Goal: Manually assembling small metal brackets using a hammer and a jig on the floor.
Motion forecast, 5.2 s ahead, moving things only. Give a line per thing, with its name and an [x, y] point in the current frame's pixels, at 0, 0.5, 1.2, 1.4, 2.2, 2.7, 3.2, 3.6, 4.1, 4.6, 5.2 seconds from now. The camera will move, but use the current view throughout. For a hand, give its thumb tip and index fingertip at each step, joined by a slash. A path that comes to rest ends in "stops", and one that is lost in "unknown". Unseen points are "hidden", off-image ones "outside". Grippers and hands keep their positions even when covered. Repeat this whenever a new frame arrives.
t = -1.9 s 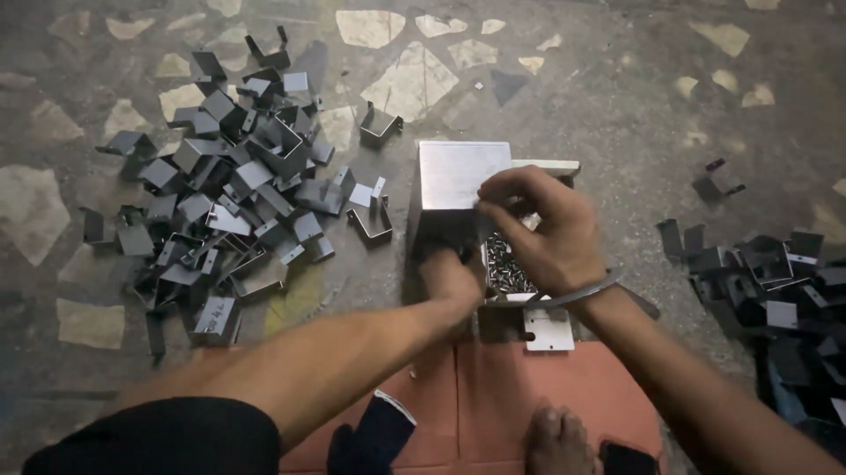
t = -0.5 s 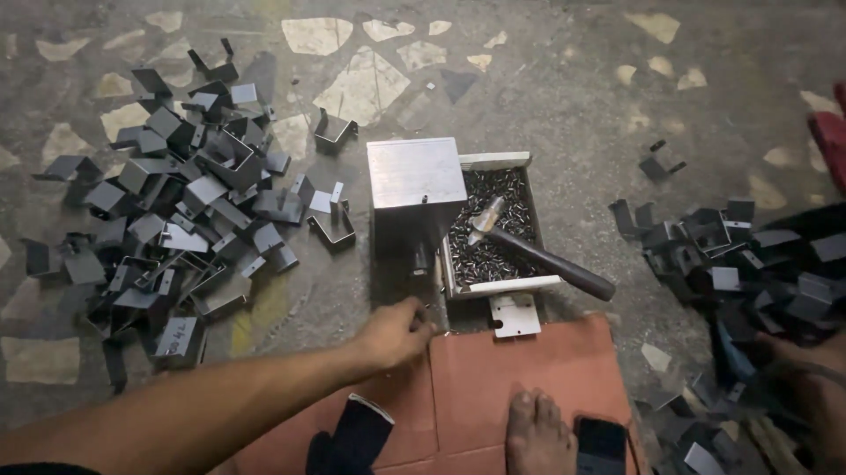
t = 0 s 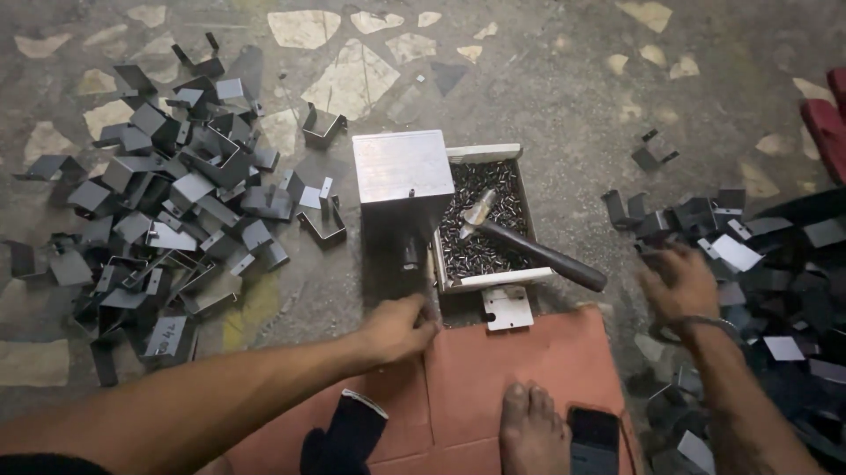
hammer with dark handle: [524, 244] [524, 244] [524, 244] [524, 244] [524, 244] [524, 244] [524, 244] [524, 244] [524, 244] [524, 244] [538, 157]
grey U-shaped metal bracket: hidden hidden hidden hidden [676, 266] [486, 265] [445, 235] [445, 227] [443, 225] stops
left hand: [435, 327]/[427, 319] [424, 334]/[410, 323] [429, 343]/[423, 334] [423, 345]/[412, 335] [400, 337]/[391, 320] [451, 316]/[438, 256] [427, 238]/[431, 259] [430, 225]/[431, 250] [430, 228]/[434, 248] [434, 224]/[432, 255] [428, 226]/[428, 252]
right hand: [510, 415]/[521, 382] [518, 413]/[526, 385] [522, 395]/[531, 393] [517, 408]/[529, 384] [669, 272]/[675, 258] [502, 258]/[506, 253] [468, 218]/[468, 200] [461, 203]/[464, 191] [460, 205]/[461, 193] [502, 196]/[512, 187] [564, 183]/[554, 203]

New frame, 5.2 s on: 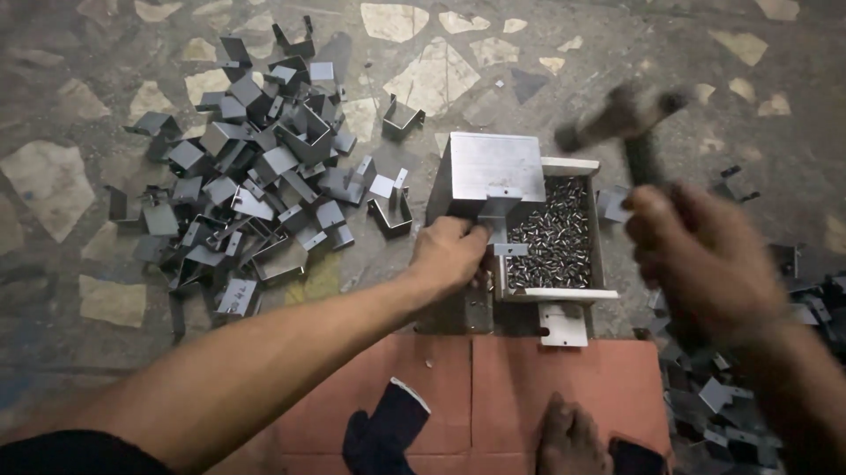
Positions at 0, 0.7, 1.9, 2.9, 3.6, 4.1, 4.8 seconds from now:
hammer with dark handle: [642, 165] hidden [588, 253] [594, 268] stops
grey U-shaped metal bracket: [502, 222] [500, 222] [497, 245] [506, 230] [498, 228] [494, 261] [493, 260]
left hand: [488, 226]/[482, 252] [486, 227]/[483, 251] [487, 254]/[487, 259] [489, 231]/[484, 247] [483, 221]/[474, 235] [479, 246]/[477, 241] [488, 248]/[489, 250]
right hand: [643, 197]/[626, 216] [553, 409]/[565, 409] [581, 265]/[577, 230] [553, 202]/[561, 209] [525, 272]/[526, 263] [562, 206]/[558, 193] [517, 202]/[517, 181]

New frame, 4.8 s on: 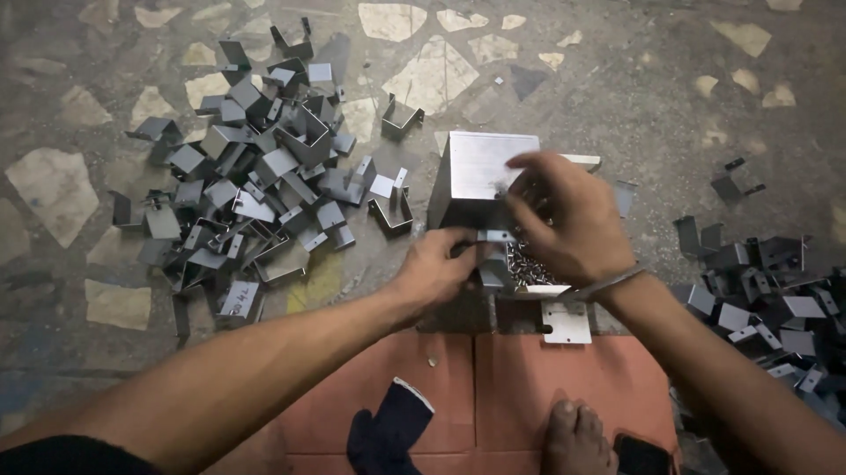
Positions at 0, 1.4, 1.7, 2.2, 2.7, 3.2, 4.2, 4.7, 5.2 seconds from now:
hammer with dark handle: [595, 266] [595, 266] [591, 257] [631, 181] hidden hidden [632, 194] [600, 258] [600, 267]
grey U-shaped metal bracket: [493, 257] [500, 224] [500, 222] [500, 223] [495, 229] [492, 228] [494, 232] [380, 130] [359, 186]
left hand: [488, 245]/[489, 246] [492, 228]/[486, 249] [488, 227]/[486, 251] [481, 227]/[480, 247] [481, 226]/[474, 249] [477, 228]/[471, 250] [487, 238]/[485, 253] [386, 157]/[419, 160] [473, 340]/[468, 348]
right hand: [516, 198]/[516, 177] [573, 197]/[582, 187] [584, 257]/[598, 247] [647, 204]/[644, 183] [560, 410]/[568, 408] [560, 394]/[566, 407] [627, 225]/[633, 176] [589, 270]/[578, 242] [541, 283]/[538, 277]

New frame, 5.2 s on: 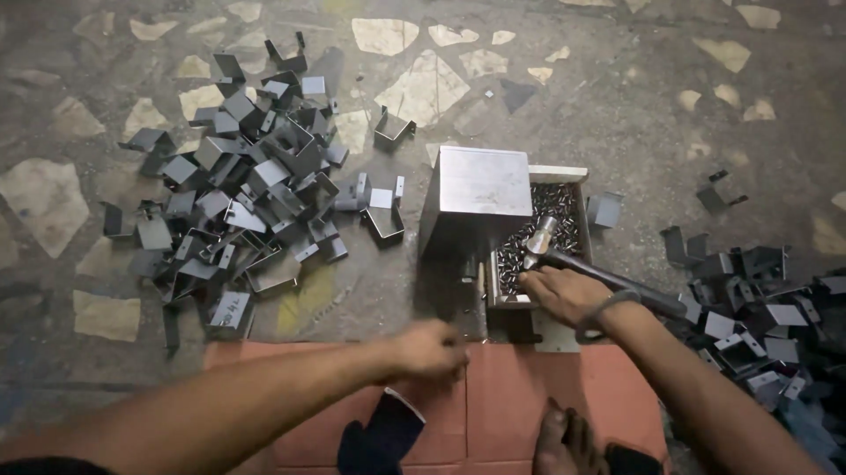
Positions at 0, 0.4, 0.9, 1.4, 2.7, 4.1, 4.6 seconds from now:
grey U-shaped metal bracket: [604, 210] [604, 210] [604, 210] [604, 210] [604, 210] [611, 244] [619, 222]
small metal rivet: hidden [549, 266] [515, 205] [483, 211] [493, 210] stops
right hand: [533, 292]/[531, 285] [566, 283]/[556, 266] [528, 209]/[520, 199] [486, 221]/[488, 205] [613, 257]/[622, 231] [609, 257]/[618, 232] [638, 237]/[629, 219]

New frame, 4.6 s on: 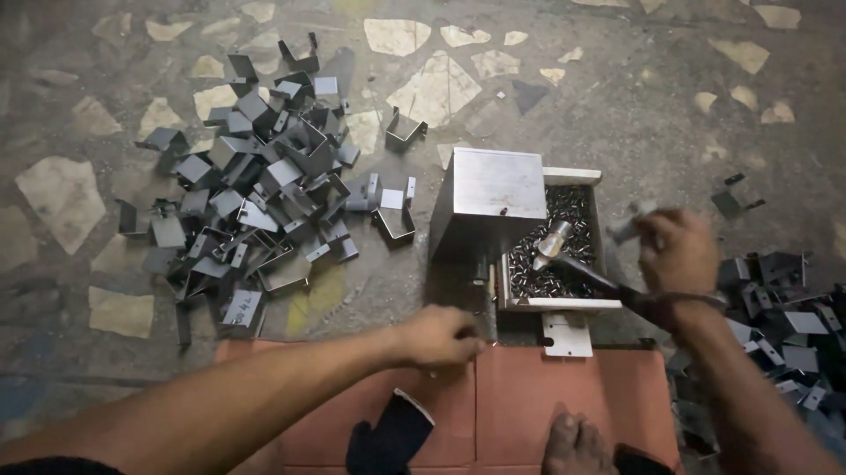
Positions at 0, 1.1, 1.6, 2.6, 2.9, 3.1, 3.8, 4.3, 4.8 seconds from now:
hammer with dark handle: [601, 282] hidden hidden [629, 210] [668, 179] [627, 199] [623, 224] [619, 247] [597, 260]
grey U-shaped metal bracket: [632, 224] [501, 240] [499, 238] [497, 243] [499, 242] [506, 244] [500, 245] stops
left hand: [476, 351]/[469, 344] [498, 241]/[499, 258] [497, 237]/[503, 250] [500, 237]/[487, 252] [498, 237]/[488, 258] [491, 246]/[483, 261] [502, 237]/[493, 260] [495, 243]/[493, 259] [504, 244]/[503, 248]
right hand: [649, 240]/[640, 222] [526, 219]/[522, 203] [522, 220]/[518, 206] [619, 211]/[621, 228] [647, 242]/[634, 238] [613, 303]/[633, 301] [561, 425]/[571, 419] [595, 296]/[604, 312] [592, 274]/[608, 256]

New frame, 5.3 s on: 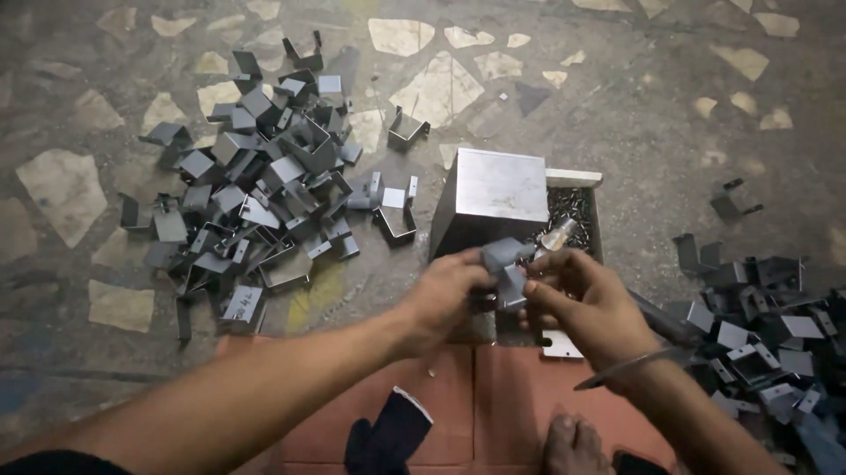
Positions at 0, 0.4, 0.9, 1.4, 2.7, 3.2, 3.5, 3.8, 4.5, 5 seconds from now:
grey U-shaped metal bracket: [509, 270] [506, 287] [501, 250] [503, 251] [502, 271] [492, 268] [492, 274] [489, 267] [478, 265] [477, 263]
left hand: [493, 267]/[511, 259] [510, 283]/[521, 288] [491, 238]/[497, 259] [486, 242]/[478, 255] [491, 264]/[484, 265] [486, 268]/[485, 268] [485, 270]/[489, 271] [482, 269]/[485, 272] [476, 266]/[484, 270] [470, 265]/[476, 269]
right hand: [532, 289]/[533, 277] [524, 257]/[519, 235] [531, 286]/[534, 289] [528, 288]/[526, 286] [555, 219]/[544, 210] [524, 286]/[520, 276] [519, 286]/[520, 288] [502, 325]/[490, 311] [486, 350]/[463, 330] [525, 319]/[514, 295]

